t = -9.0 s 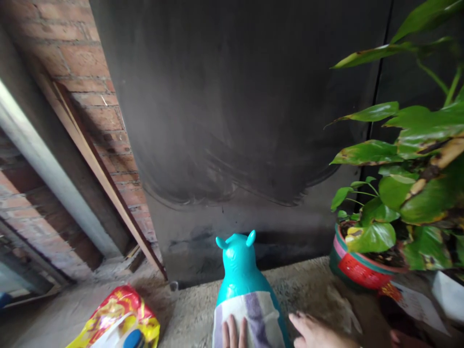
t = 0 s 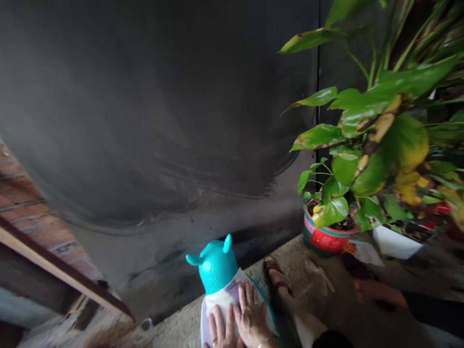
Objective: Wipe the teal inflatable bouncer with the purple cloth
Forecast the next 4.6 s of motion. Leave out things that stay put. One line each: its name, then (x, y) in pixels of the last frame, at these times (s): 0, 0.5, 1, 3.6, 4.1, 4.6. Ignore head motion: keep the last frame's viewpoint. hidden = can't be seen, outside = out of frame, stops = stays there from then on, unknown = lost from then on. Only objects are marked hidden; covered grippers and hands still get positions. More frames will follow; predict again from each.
purple and white striped cloth: (231, 307) (239, 325) (231, 306) outside outside outside

